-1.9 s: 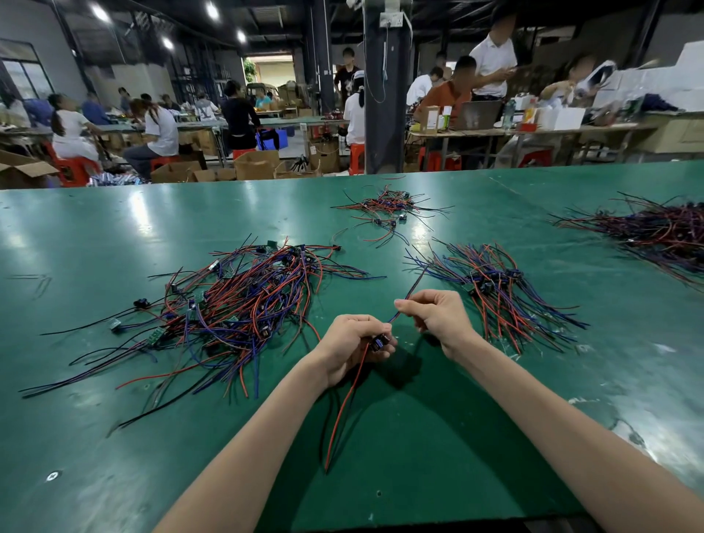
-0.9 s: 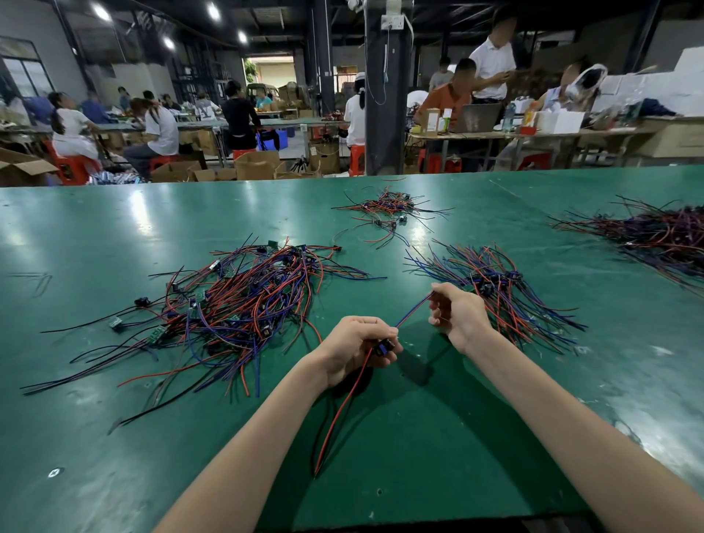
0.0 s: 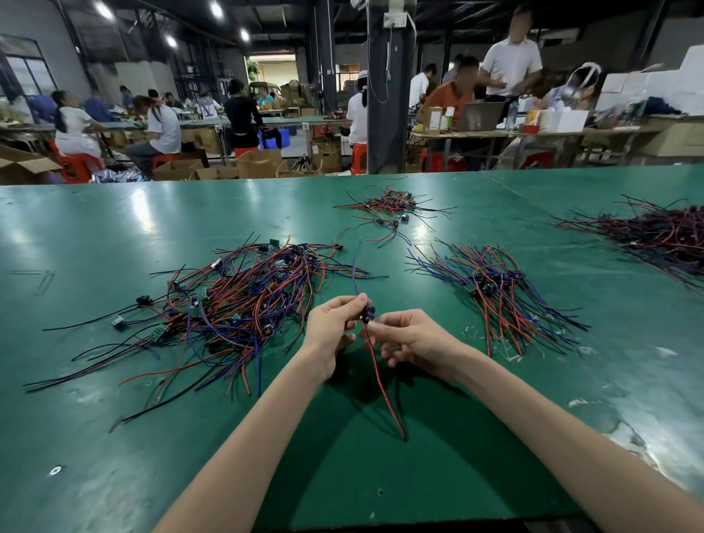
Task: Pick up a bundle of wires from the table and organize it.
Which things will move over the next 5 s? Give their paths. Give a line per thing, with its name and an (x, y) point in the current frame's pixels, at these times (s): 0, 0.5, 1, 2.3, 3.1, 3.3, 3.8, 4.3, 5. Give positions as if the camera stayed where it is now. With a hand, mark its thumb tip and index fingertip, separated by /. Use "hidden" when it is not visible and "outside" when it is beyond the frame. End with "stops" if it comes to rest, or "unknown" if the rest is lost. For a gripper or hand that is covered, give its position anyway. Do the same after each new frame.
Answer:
small circuit board with red, black and blue wires: (367, 314) (372, 308) (372, 305) (322, 284) (363, 293) (342, 285) (302, 280) (332, 283) (366, 293)
left hand: (368, 297)/(370, 305) (383, 308)/(388, 317) (381, 315)/(386, 320) (327, 286)/(335, 290) (372, 302)/(375, 309) (351, 290)/(357, 297) (312, 281)/(319, 284) (342, 289)/(348, 291) (378, 305)/(382, 308)
right hand: (367, 325)/(367, 338) (374, 325)/(369, 332) (373, 333)/(371, 333) (366, 360)/(363, 362) (372, 328)/(375, 335) (369, 338)/(376, 344) (366, 345)/(370, 353) (369, 347)/(376, 356) (376, 320)/(378, 335)

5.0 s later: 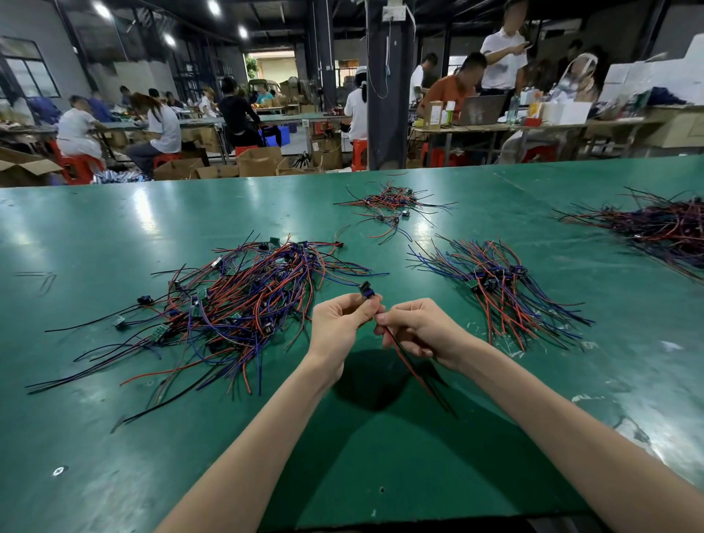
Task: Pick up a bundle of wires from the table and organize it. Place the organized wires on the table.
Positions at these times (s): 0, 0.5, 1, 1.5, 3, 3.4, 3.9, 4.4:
small circuit board with red, black and blue wires: (366, 290) (307, 278) (342, 280) (401, 268) hidden hidden hidden hidden
small circuit board with red, black and blue wires: hidden hidden hidden hidden hidden (367, 319) (384, 315) (389, 314)
left hand: (378, 302)/(382, 305) (319, 281)/(322, 280) (354, 289)/(358, 289) (375, 296)/(384, 304) (368, 299)/(359, 299) (387, 309)/(374, 286) (374, 314)/(376, 310) (382, 319)/(376, 308)
right hand: (377, 317)/(379, 332) (370, 346)/(380, 358) (368, 339)/(370, 352) (405, 288)/(405, 295) (398, 313)/(392, 302) (390, 303)/(385, 305) (408, 286)/(401, 290) (396, 304)/(397, 302)

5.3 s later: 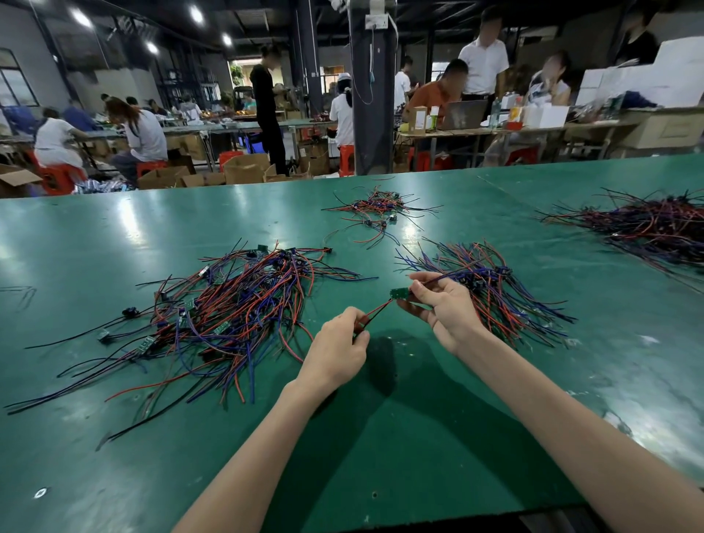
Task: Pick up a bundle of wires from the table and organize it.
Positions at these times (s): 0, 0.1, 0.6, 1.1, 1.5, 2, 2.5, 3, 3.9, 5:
small circuit board with red, black and blue wires: (400, 293) (404, 291) (425, 277) (425, 280) (392, 313) (378, 336) (375, 337) (378, 337) (378, 344) (379, 348)
left hand: (365, 328)/(365, 320) (360, 328)/(364, 318) (368, 326)/(364, 324) (326, 312)/(318, 316) (342, 293)/(346, 303) (383, 328)/(386, 327) (386, 329)/(387, 328) (383, 319)/(383, 330) (383, 328)/(384, 333) (388, 331)/(381, 339)
right hand: (411, 283)/(408, 280) (415, 282)/(414, 279) (435, 274)/(436, 271) (434, 276)/(435, 273) (395, 300)/(389, 294) (378, 318)/(379, 312) (376, 316)/(377, 310) (377, 319)/(375, 314) (373, 313)/(376, 313) (404, 290)/(409, 296)

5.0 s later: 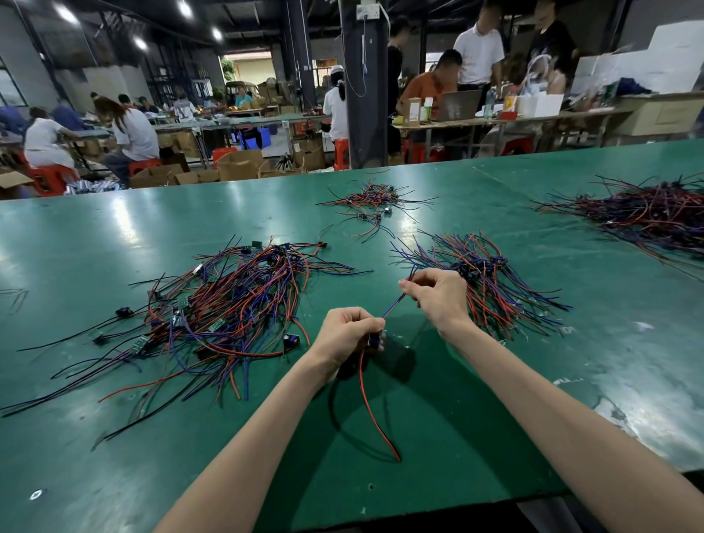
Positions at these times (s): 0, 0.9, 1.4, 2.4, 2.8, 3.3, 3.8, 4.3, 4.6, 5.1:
small circuit board with red, black and blue wires: (374, 341) (373, 338) (371, 338) (373, 338) (372, 337) (373, 338) (350, 313) (354, 312) (362, 306) (364, 300)
left hand: (383, 324)/(375, 332) (381, 320)/(373, 329) (379, 321)/(371, 331) (378, 319)/(375, 327) (380, 319)/(374, 329) (382, 320)/(376, 332) (347, 292)/(347, 304) (350, 291)/(350, 302) (360, 289)/(362, 302) (371, 308)/(367, 296)
right hand: (398, 282)/(404, 288) (419, 266)/(414, 276) (419, 264)/(418, 273) (367, 303)/(372, 314) (388, 281)/(396, 295) (414, 266)/(413, 281) (360, 319)/(357, 324) (348, 329)/(354, 334) (359, 322)/(363, 326) (367, 320)/(364, 321)

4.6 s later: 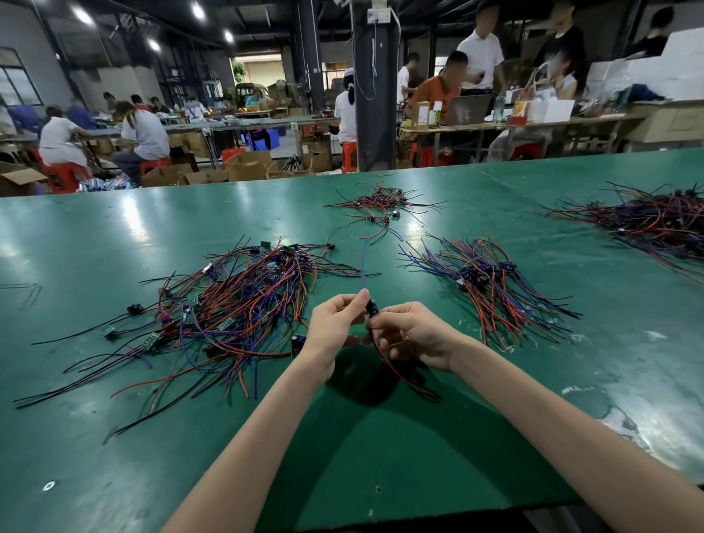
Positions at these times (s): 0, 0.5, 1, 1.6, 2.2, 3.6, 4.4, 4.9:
small circuit board with red, black and blue wires: (371, 308) (373, 302) (368, 295) (364, 294) (317, 282) (328, 284) (321, 276) (370, 296)
left hand: (369, 291)/(370, 303) (380, 310)/(375, 298) (373, 308)/(365, 291) (370, 306)/(355, 291) (328, 286)/(309, 278) (340, 287)/(321, 282) (332, 281)/(314, 277) (377, 309)/(367, 300)
right hand: (367, 323)/(371, 328) (376, 322)/(372, 323) (369, 333)/(362, 330) (368, 323)/(364, 333) (366, 322)/(361, 337) (373, 322)/(373, 332) (379, 336)/(380, 346) (377, 324)/(379, 340)

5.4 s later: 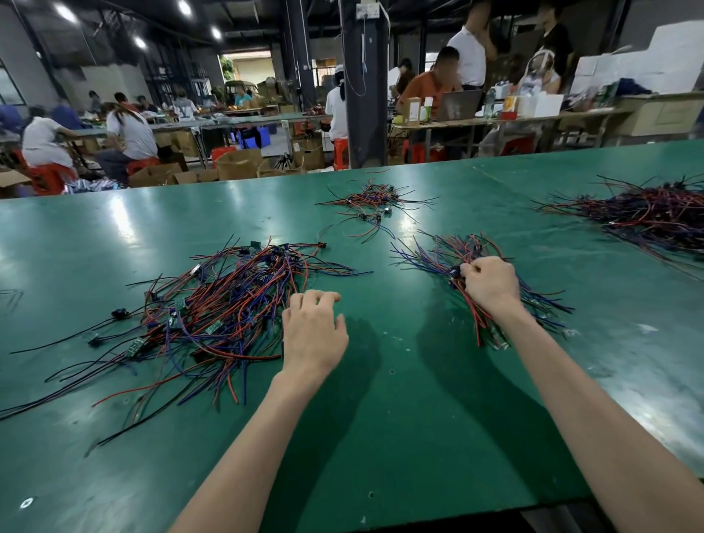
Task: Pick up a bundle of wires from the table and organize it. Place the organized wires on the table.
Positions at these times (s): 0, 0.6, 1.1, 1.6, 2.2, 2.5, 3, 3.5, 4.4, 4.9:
small circuit board with red, black and blue wires: hidden hidden hidden hidden hidden hidden (365, 303) (393, 295) (383, 305) (377, 325)
left hand: (338, 310)/(333, 287) (302, 327)/(310, 312) (301, 328)/(289, 315) (293, 332)/(282, 330) (348, 303)/(348, 317) (374, 327)/(372, 337) (323, 318)/(316, 305) (323, 294)/(322, 285) (370, 325)/(372, 323) (376, 322)/(378, 327)
right hand: (465, 264)/(470, 286) (465, 285)/(480, 273) (420, 293)/(422, 285) (376, 317)/(371, 314) (352, 324)/(353, 282) (375, 333)/(350, 326) (398, 280)/(392, 289) (423, 265)/(415, 272) (387, 293)/(388, 287) (375, 312)/(377, 301)

